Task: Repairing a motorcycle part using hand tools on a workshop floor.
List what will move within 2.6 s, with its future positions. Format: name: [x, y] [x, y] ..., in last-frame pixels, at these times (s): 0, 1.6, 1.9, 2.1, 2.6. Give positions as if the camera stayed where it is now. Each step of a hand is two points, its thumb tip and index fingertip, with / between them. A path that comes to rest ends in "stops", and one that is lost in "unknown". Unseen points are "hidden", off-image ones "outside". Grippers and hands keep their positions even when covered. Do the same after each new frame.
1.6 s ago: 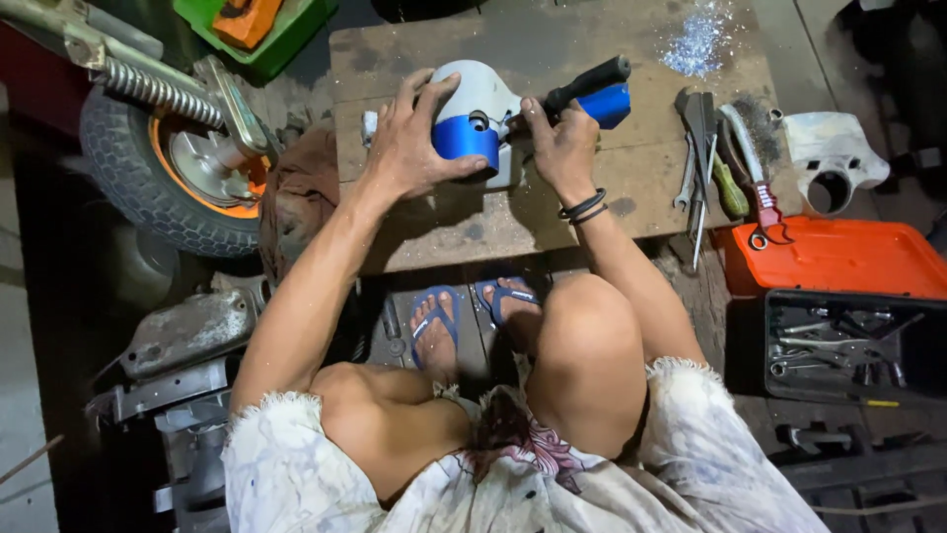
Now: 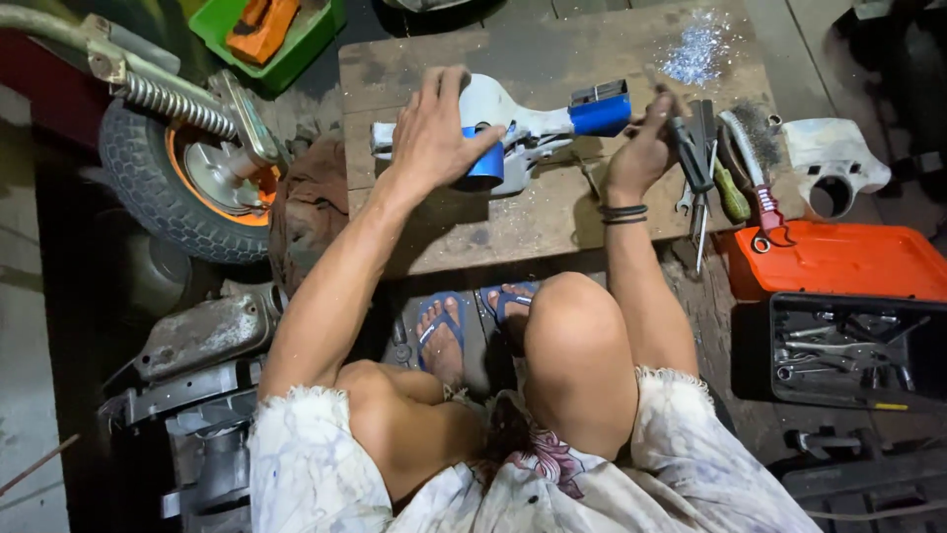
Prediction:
white and blue handlebar housing: [506, 129] [477, 116] [464, 107] [450, 106] [446, 109]
black-handled screwdriver: [682, 144] hidden [642, 8] [573, 15] [513, 64]
left hand: [506, 132]/[466, 79] [494, 71]/[446, 4] [481, 70]/[458, 28] [451, 62]/[408, 25] [449, 72]/[416, 26]

